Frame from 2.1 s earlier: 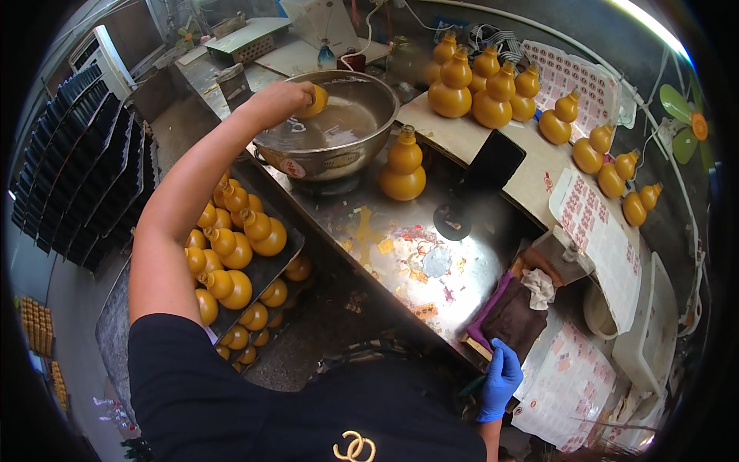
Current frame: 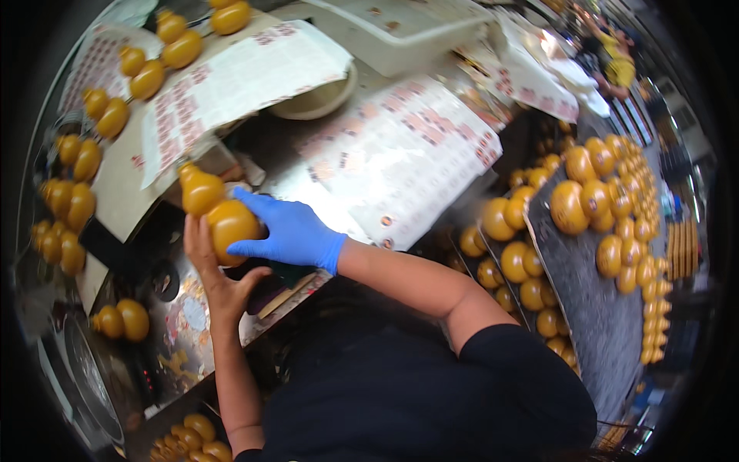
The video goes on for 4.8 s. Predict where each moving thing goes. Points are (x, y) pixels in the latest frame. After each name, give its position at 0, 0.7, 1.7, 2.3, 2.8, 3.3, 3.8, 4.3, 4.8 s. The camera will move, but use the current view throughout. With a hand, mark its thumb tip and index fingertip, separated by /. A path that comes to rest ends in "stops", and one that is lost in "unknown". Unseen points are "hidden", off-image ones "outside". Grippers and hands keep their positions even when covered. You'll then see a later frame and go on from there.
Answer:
yellow gourd-shaped bottle: (223, 219) (225, 219) (225, 221) (225, 220) (219, 224) (224, 221) (220, 221) (231, 215) (236, 202)
green plastic squeegee: (289, 273) (459, 220) (400, 246) (462, 223) (457, 228) (405, 243) (448, 222) (322, 260) (316, 205)
barcode decal: hidden (452, 186) (452, 186) (452, 186) (452, 186) (453, 188) (454, 189) (225, 275) (246, 226)
left hand: (264, 261)/(209, 217) (250, 248)/(200, 223) (257, 254)/(203, 218) (251, 249)/(197, 222) (248, 254)/(199, 223) (250, 253)/(200, 224) (250, 254)/(201, 221) (259, 253)/(206, 220) (268, 236)/(210, 211)
right hand: (240, 249)/(241, 191) (456, 181)/(456, 184) (359, 201)/(355, 198) (471, 183)/(467, 198) (468, 189)/(471, 190) (382, 193)/(383, 191) (461, 191)/(458, 197) (253, 249)/(263, 242) (263, 196)/(263, 177)

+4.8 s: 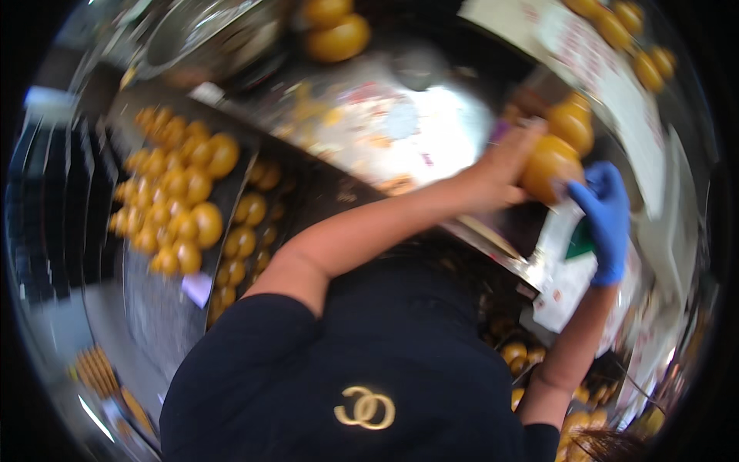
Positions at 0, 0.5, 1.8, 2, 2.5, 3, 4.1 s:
yellow gourd-shaped bottle: (557, 154) (538, 147) stops
green plastic squeegee: (581, 239) (564, 229) (546, 245) (543, 242) (544, 239) (545, 248) (535, 246)
barcode decal: (562, 185) (534, 174) (530, 172) (531, 172) (525, 164) (532, 166) (524, 169)
left hand: (526, 191)/(540, 126) (537, 160)/(523, 113) (538, 171)/(525, 125) (539, 175)/(524, 123) (544, 149)/(527, 120) (543, 177)/(527, 120) (536, 173)/(523, 115)
right hand: (572, 183)/(585, 177) (553, 170)/(555, 154) (560, 175)/(554, 160) (559, 178)/(552, 161) (564, 170)/(548, 160) (552, 183)/(550, 160) (544, 184)/(551, 159)

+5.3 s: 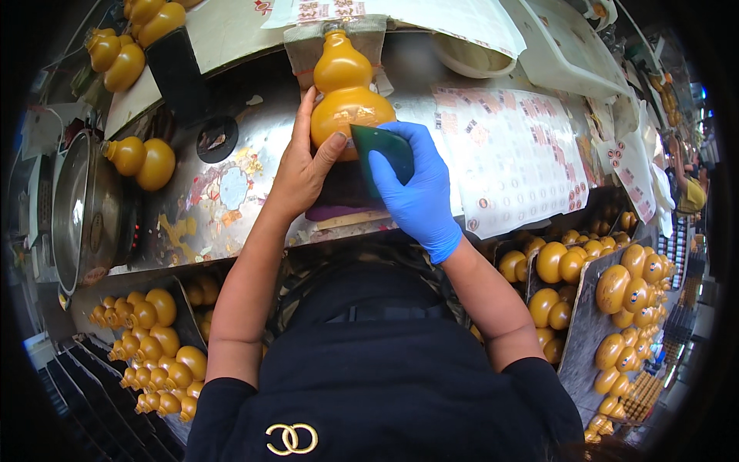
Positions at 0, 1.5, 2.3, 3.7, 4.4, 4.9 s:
green plastic squeegee: (382, 155) (416, 169) (415, 158) (341, 192) (354, 92) (388, 102)
barcode decal: (350, 124) (356, 135) (356, 134) (360, 131) (361, 135) (356, 135)
left hand: (346, 134)/(314, 91) (338, 115)/(320, 88) (328, 100)/(322, 86) (319, 114)/(319, 90) (349, 143)/(318, 96) (329, 99)/(321, 82)
right hand: (373, 158)/(385, 133) (373, 105)/(367, 122) (378, 99)/(366, 118) (365, 184)/(353, 169) (353, 90)/(333, 63) (387, 98)/(397, 78)

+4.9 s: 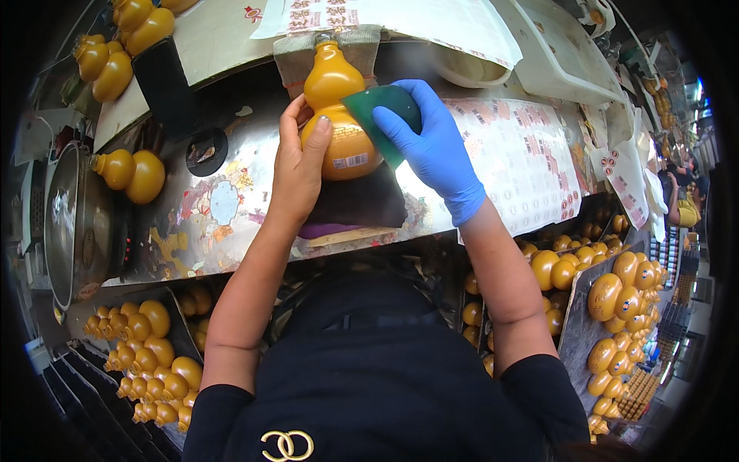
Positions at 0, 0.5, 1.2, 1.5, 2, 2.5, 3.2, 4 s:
green plastic squeegee: (382, 118) (338, 210) (419, 156) (483, 204) (480, 70) (471, 59) (477, 134) (419, 168)
calligraphy decal: hidden hidden hidden hidden outside outside (467, 55) (341, 128)
left hand: (322, 115)/(313, 94) (307, 114)/(319, 95) (298, 124)/(302, 100) (334, 171)/(297, 105) (338, 178)/(307, 120) (343, 180)/(316, 123) (351, 176)/(314, 111) (333, 138)/(300, 105)
right hand: (381, 114)/(391, 91) (358, 222)/(339, 209) (421, 150)/(420, 144) (498, 185)/(483, 182) (477, 24)/(465, 17) (461, 22)/(449, 15) (470, 74)/(467, 68) (370, 99)/(378, 107)

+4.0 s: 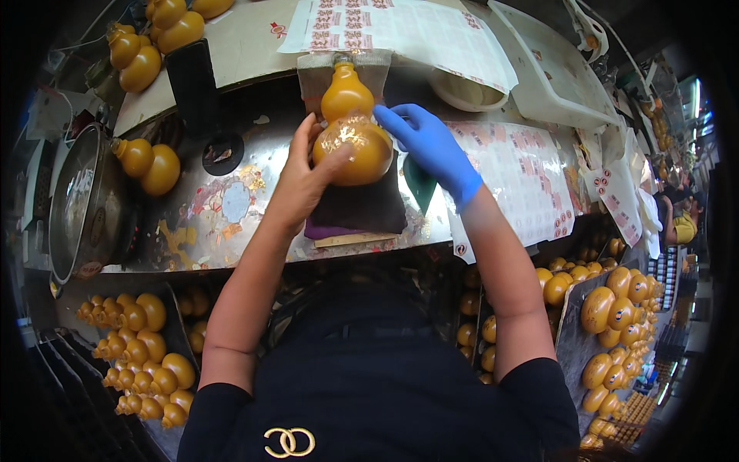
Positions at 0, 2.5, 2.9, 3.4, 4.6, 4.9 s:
green plastic squeegee: (419, 180) (415, 206) (413, 206) (413, 206) (414, 194) (407, 189)
left hand: (344, 146)/(315, 118) (341, 162)/(324, 127) (336, 152)/(326, 125) (334, 157)/(325, 127) (336, 143)/(325, 123) (336, 140)/(334, 127)
right hand: (379, 115)/(384, 124) (374, 154)/(370, 157) (376, 148)/(372, 155) (382, 148)/(373, 151) (393, 139)/(388, 148) (377, 138)/(368, 153)

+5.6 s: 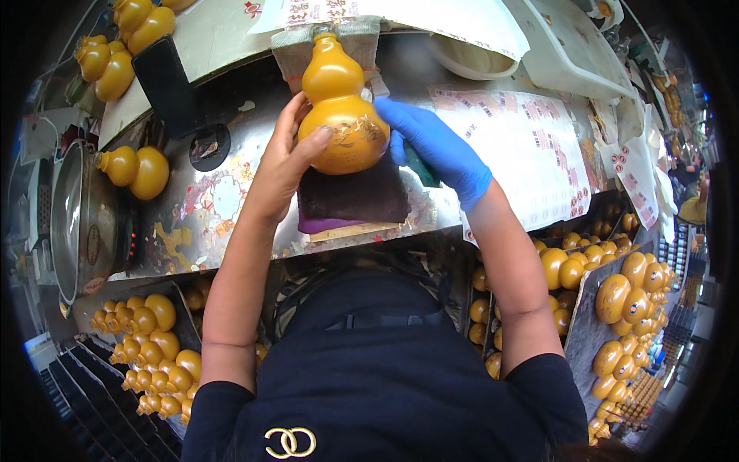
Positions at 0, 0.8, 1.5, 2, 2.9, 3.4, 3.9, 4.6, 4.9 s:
green plastic squeegee: (420, 166) (411, 167) (412, 171) (395, 144) (325, 182) (410, 128) (358, 85) (380, 111) (404, 106)
left hand: (322, 122)/(311, 96) (336, 106)/(315, 90) (309, 126)/(319, 107) (314, 136)/(310, 103) (307, 119)/(322, 100) (314, 116)/(326, 99) (303, 118)/(323, 101) (317, 113)/(320, 99) (293, 114)/(313, 100)
right hand: (375, 108)/(366, 128) (360, 106)/(364, 129) (382, 108)/(370, 136) (393, 140)/(401, 124) (334, 203)/(317, 185) (404, 136)/(413, 103) (355, 94)/(352, 65) (376, 110)/(386, 87) (394, 103)/(410, 90)

